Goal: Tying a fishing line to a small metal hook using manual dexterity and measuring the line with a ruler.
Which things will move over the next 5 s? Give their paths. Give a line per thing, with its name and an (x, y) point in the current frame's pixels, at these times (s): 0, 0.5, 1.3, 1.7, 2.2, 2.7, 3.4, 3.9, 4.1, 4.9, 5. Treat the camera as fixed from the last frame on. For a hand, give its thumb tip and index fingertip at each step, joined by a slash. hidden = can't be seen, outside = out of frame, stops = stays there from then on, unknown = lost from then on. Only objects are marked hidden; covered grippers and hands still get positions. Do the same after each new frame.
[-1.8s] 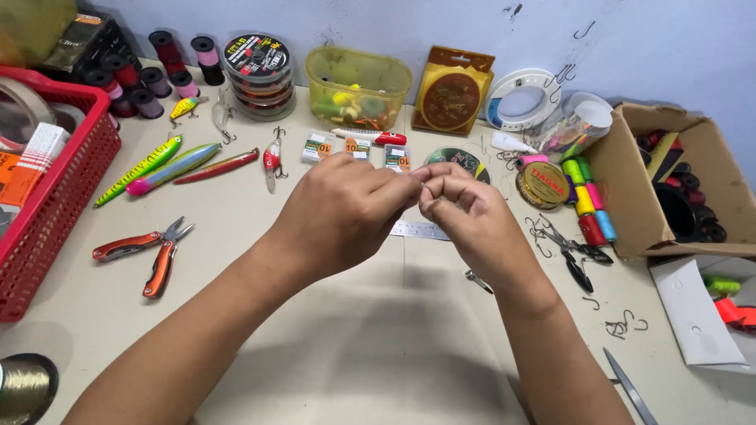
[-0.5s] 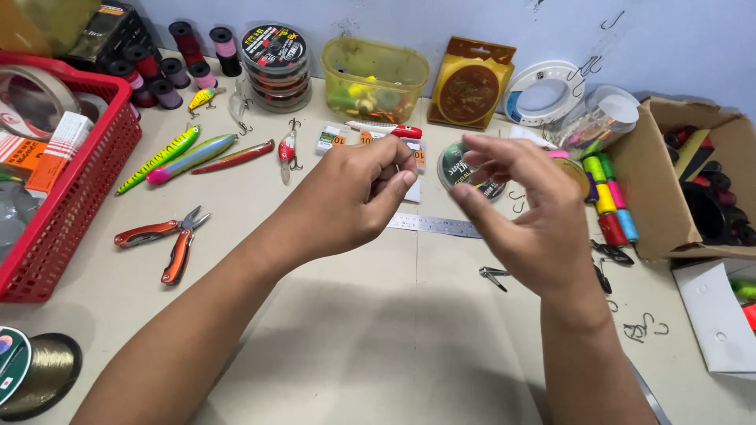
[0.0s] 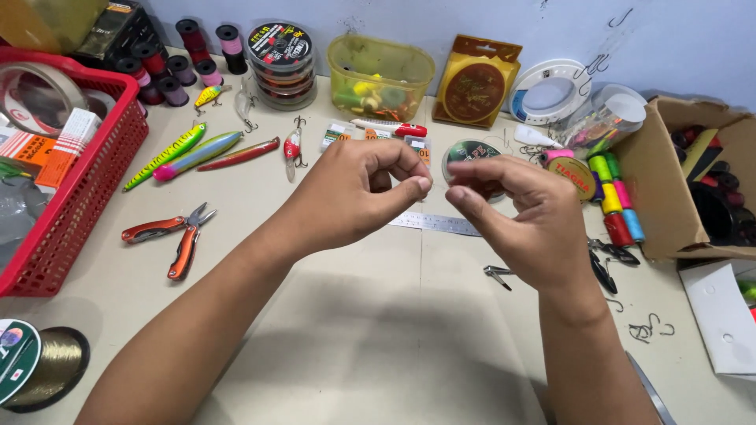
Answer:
thin fishing line: (437, 187) (437, 180) (434, 192) (418, 197) (445, 188) (440, 183) (453, 205) (453, 211) (448, 205) (447, 186) (450, 189)
left hand: (424, 184)/(420, 195) (430, 180)/(421, 196) (436, 194)/(430, 206) (414, 189)/(416, 199) (436, 190)/(441, 197) (433, 186)/(433, 181) (441, 203)/(450, 205) (439, 209)/(457, 206) (440, 198)/(444, 197) (444, 184)/(440, 187) (444, 186)/(441, 191)
right hand: (452, 192)/(451, 171) (448, 182)/(445, 175) (451, 180)/(434, 178) (432, 186)/(408, 200) (446, 185)/(453, 184) (450, 184)/(444, 179) (457, 204)/(460, 209) (456, 213)/(462, 216) (453, 203)/(455, 208) (451, 186)/(454, 186) (455, 186)/(455, 190)

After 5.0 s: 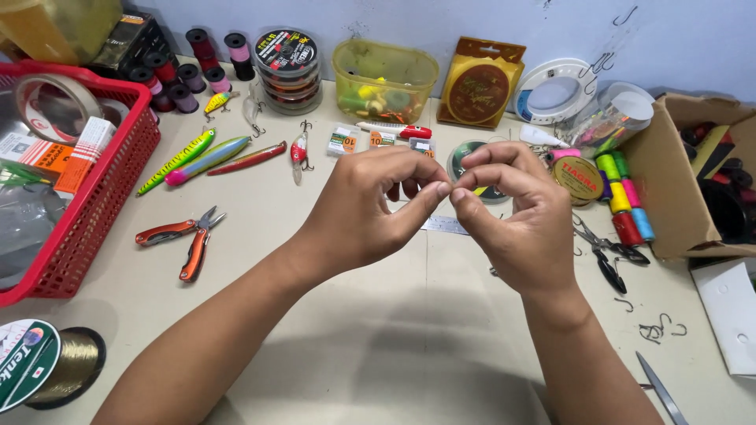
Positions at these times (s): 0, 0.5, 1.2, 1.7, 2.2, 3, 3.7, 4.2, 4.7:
thin fishing line: (452, 189) (448, 184) (447, 181) (453, 182) (454, 192) (430, 229) (412, 259) (410, 256) (412, 253)
left hand: (446, 186)/(443, 192) (440, 180)/(450, 192) (441, 176)/(447, 188) (447, 177)/(452, 183) (440, 188)/(443, 187) (411, 227)/(414, 230) (398, 259)/(401, 259) (390, 255)/(394, 258) (389, 257)/(397, 256)
right hand: (457, 187)/(457, 190) (451, 186)/(455, 187) (451, 176)/(453, 177) (452, 172)/(456, 181) (457, 200)/(456, 201) (442, 231)/(438, 221) (420, 268)/(419, 280) (431, 250)/(430, 263) (436, 247)/(438, 255)

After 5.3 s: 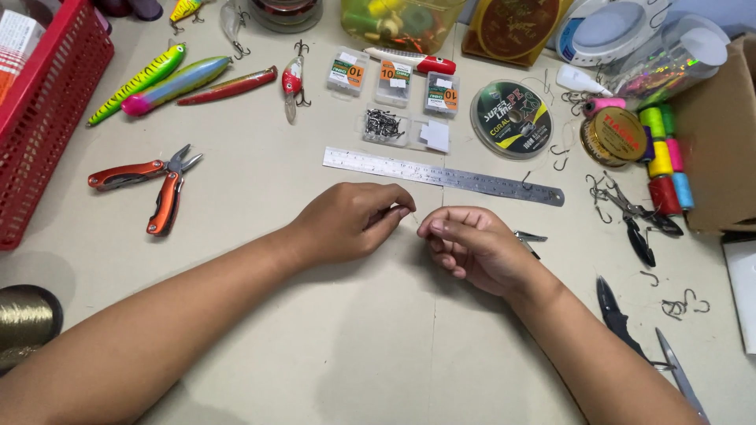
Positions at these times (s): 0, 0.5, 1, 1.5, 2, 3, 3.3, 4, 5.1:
thin fishing line: (417, 221) (427, 215) (432, 214) (434, 214) (430, 219) (432, 222) (435, 225) (432, 224) (428, 205)
left hand: (399, 211)/(411, 208) (406, 213)/(407, 215) (408, 216)/(416, 210) (398, 219)/(417, 209) (393, 223)/(417, 216) (390, 220)/(417, 218) (391, 222)/(417, 221) (386, 220)/(410, 223) (397, 204)/(410, 196)
right hand: (434, 224)/(426, 234) (452, 207)/(450, 220) (461, 207)/(465, 222) (454, 206)/(453, 231) (480, 204)/(480, 223) (482, 203)/(484, 220) (478, 204)/(486, 226) (473, 199)/(479, 225) (479, 195)/(457, 202)

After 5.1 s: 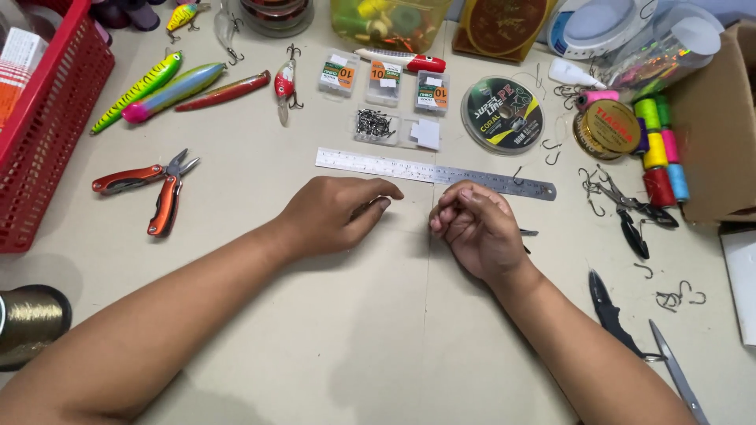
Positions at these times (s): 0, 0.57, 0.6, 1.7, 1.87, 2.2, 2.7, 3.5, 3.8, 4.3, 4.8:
thin fishing line: (416, 203) (413, 210) (412, 210) (418, 172) (393, 177) (365, 184) (427, 188) (445, 187) (450, 187) (445, 197) (433, 187)
left hand: (384, 203)/(397, 195) (366, 199)/(389, 208) (364, 198)/(390, 207) (362, 159)/(377, 159) (365, 162)/(380, 158) (369, 166)/(380, 164) (395, 207)/(413, 190) (375, 173)/(390, 180) (378, 174)/(392, 177) (384, 173)/(400, 183) (395, 185)/(402, 185)
right hand: (466, 192)/(445, 200) (464, 194)/(444, 196) (463, 195)/(443, 196) (476, 174)/(463, 157) (416, 188)/(413, 175) (367, 189)/(369, 189) (448, 199)/(442, 192) (512, 199)/(505, 192) (512, 203)/(508, 195) (491, 215)/(486, 208) (472, 197)/(466, 178)

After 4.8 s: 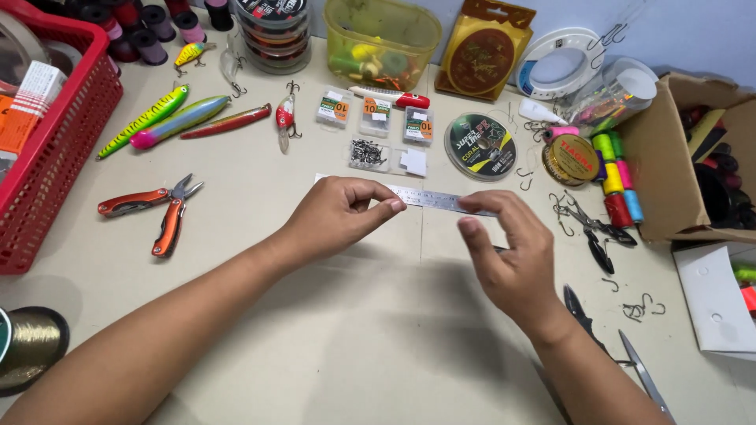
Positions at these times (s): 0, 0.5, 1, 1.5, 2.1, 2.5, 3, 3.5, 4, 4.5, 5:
thin fishing line: (428, 210) (404, 205) (408, 208) (416, 213) (412, 213) (407, 211) (419, 227) (419, 224) (396, 214) (394, 204) (390, 220)
small metal fishing hook: hidden hidden hidden hidden hidden hidden hidden hidden (394, 212) (384, 199) (395, 209)
left hand: (394, 208)/(400, 208) (393, 201)/(401, 198) (384, 197)/(391, 199) (381, 212)/(389, 211) (372, 203)/(381, 216) (379, 200)/(386, 203) (407, 229)/(408, 230) (405, 218)/(393, 215) (383, 210)/(380, 210) (369, 201)/(366, 205) (387, 205)/(393, 207)
right hand: (465, 218)/(458, 202) (402, 238)/(420, 160) (428, 220)/(420, 214) (444, 216)/(440, 211) (445, 218)/(439, 210) (434, 220)/(428, 214) (429, 221)/(426, 215) (470, 204)/(494, 144) (407, 221)/(397, 217) (417, 214)/(412, 210) (394, 234)/(391, 228)

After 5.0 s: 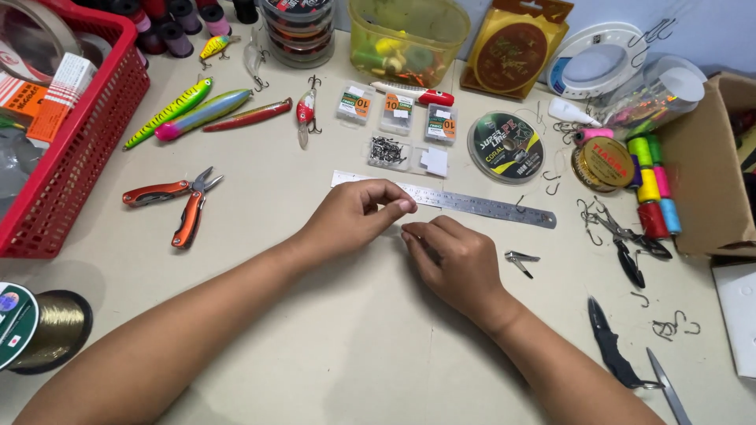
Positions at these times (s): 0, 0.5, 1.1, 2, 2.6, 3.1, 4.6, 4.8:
small metal fishing hook: (412, 209) (406, 226) (409, 228) (414, 224) (411, 223) (415, 229) (409, 223) (410, 224)
left hand: (404, 205)/(411, 207) (407, 220)/(407, 228) (401, 222)/(401, 232) (405, 221)/(407, 229) (405, 219)/(408, 225) (408, 226)/(408, 231) (400, 221)/(403, 225) (402, 224)/(403, 227)
right hand: (411, 234)/(408, 229) (415, 232)/(409, 231) (418, 227)/(413, 224) (417, 227)/(418, 219) (414, 225)/(417, 220) (423, 227)/(432, 222) (420, 228)/(418, 219) (425, 221)/(420, 213)

